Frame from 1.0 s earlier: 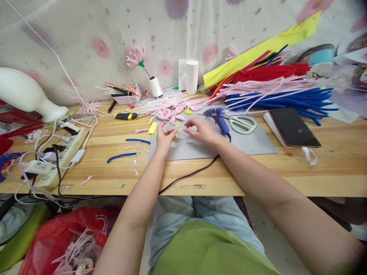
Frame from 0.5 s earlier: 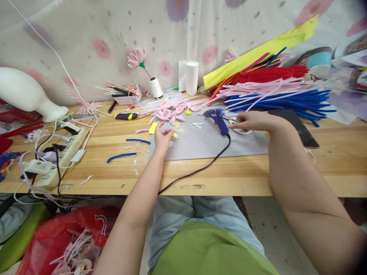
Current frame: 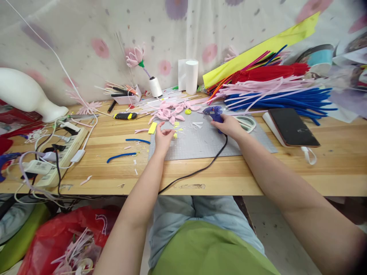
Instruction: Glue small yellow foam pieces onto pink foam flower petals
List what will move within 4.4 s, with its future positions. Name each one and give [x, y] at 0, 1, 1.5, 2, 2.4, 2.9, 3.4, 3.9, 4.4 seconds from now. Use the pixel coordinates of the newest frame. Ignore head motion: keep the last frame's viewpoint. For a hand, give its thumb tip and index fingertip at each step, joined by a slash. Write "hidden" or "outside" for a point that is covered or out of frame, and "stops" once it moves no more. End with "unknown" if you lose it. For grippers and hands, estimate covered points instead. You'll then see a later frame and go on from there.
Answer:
blue hot glue gun: [216, 114] [199, 125] stops
right hand: [211, 122]/[215, 122] [194, 132]/[201, 137] stops

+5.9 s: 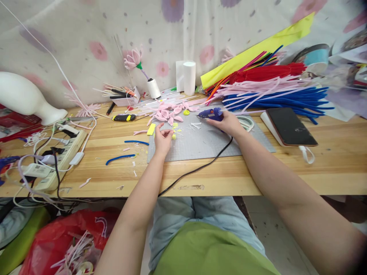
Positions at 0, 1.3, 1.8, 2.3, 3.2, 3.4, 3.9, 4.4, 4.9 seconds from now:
thin white stick with yellow foam tip: [174, 131] [175, 130] [176, 128] [180, 130] stops
left hand: [173, 131]/[165, 123] [174, 128]/[163, 123] [171, 127]/[161, 126] [170, 128]/[160, 128] [170, 127]/[159, 128] [171, 127]/[160, 128] [170, 128]/[158, 128] [162, 126]/[151, 127] [155, 124]/[140, 122]
right hand: [207, 120]/[214, 113] [174, 130]/[183, 125] [178, 129]/[184, 123] [186, 128]/[190, 122] [187, 128]/[190, 123] stops

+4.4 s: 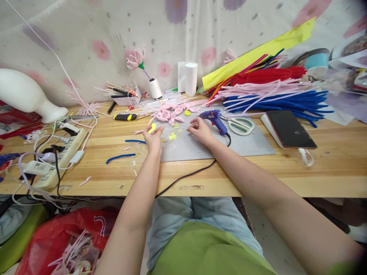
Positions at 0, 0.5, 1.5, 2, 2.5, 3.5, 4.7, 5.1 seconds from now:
left hand: [163, 126]/[152, 127] [156, 124]/[141, 121] [182, 124]/[170, 118] [183, 127]/[173, 122] [176, 129]/[171, 113] [175, 125]/[176, 114] [174, 133]/[178, 118] [170, 129]/[173, 113]
right hand: [189, 129]/[191, 124] [189, 130]/[191, 125] [184, 129]/[187, 123] [182, 133]/[185, 125] [183, 133]/[186, 126] [191, 123]/[195, 119] [194, 125]/[193, 121] [195, 125]/[193, 121]

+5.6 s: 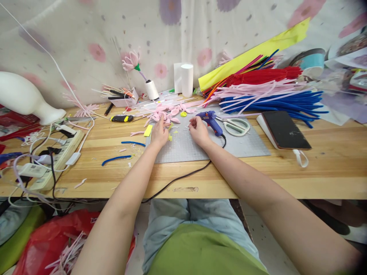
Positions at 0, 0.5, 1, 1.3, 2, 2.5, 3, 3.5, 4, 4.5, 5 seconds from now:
blue hot glue gun: [210, 120] [210, 120] [210, 120] [210, 120] [212, 115] [209, 116] [209, 116] [208, 118] [206, 116] [211, 107] [214, 114]
white-handled scissors: [232, 125] [232, 125] [232, 125] [232, 125] [232, 125] [232, 125] [232, 125] [232, 125] [232, 125] [244, 117] [244, 119]
left hand: [165, 130]/[167, 113] [172, 133]/[174, 117] [171, 126]/[173, 116] [159, 120]/[153, 117] [143, 132]/[142, 129] [176, 131]/[177, 129] [187, 127]/[190, 129] [181, 128]/[183, 127] [180, 131]/[181, 126] [178, 126]/[179, 129] [173, 126]/[177, 126]
right hand: [191, 126]/[189, 122] [192, 122]/[189, 119] [226, 136]/[226, 136] [218, 132]/[221, 123] [207, 122]/[212, 122] [206, 124]/[208, 122] [206, 124]/[207, 121] [205, 126]/[209, 119] [205, 126]/[205, 123] [212, 119]/[211, 116] [213, 124]/[215, 117]

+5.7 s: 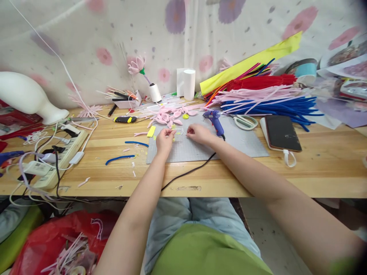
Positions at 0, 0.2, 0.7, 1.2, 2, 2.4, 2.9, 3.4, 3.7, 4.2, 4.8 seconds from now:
blue hot glue gun: [214, 119] [214, 119] [214, 119] [214, 119] [213, 116] [197, 129] [195, 130] [194, 131] [195, 131] [195, 131] [197, 128]
short thin white stick: [188, 132] [186, 133] [189, 129] [187, 133] [175, 134] stops
left hand: [174, 129]/[173, 132] [168, 130]/[171, 131] [177, 134]/[173, 124] [185, 135]/[187, 133] [175, 134]/[176, 134] stops
right hand: [187, 134]/[188, 134] [185, 133]/[187, 133] [187, 128]/[190, 126] [186, 134]/[188, 130] [207, 121]/[211, 121] [195, 138]/[197, 137] [191, 138]/[190, 135] [190, 138]/[190, 135] [190, 139]/[190, 136] [191, 138]/[190, 135] [192, 136]/[192, 133]

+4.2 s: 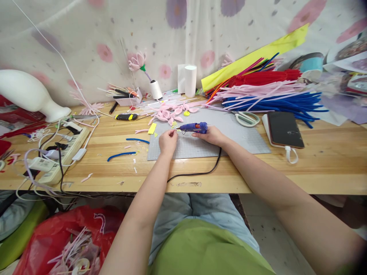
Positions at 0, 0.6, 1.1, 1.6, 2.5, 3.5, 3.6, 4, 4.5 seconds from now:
blue hot glue gun: [196, 128] [198, 125] [219, 109] [214, 114] stops
short thin white stick: [175, 130] [176, 128] [172, 125] [159, 127] [148, 127] [155, 127] [158, 127] [176, 133] [176, 133]
left hand: [176, 132]/[177, 131] [177, 132]/[178, 130] [170, 126]/[172, 125] [159, 126]/[160, 125] [148, 127]/[150, 127] [155, 128]/[156, 127] [157, 128]/[159, 127] [175, 132]/[177, 132] [176, 133]/[178, 133]
right hand: [191, 135]/[191, 132] [193, 133]/[193, 130] [210, 115]/[214, 116] [209, 123]/[218, 116] [192, 129]/[182, 126] [173, 125]/[175, 120] [175, 126]/[178, 120] [182, 128]/[185, 121] [179, 129]/[182, 123]

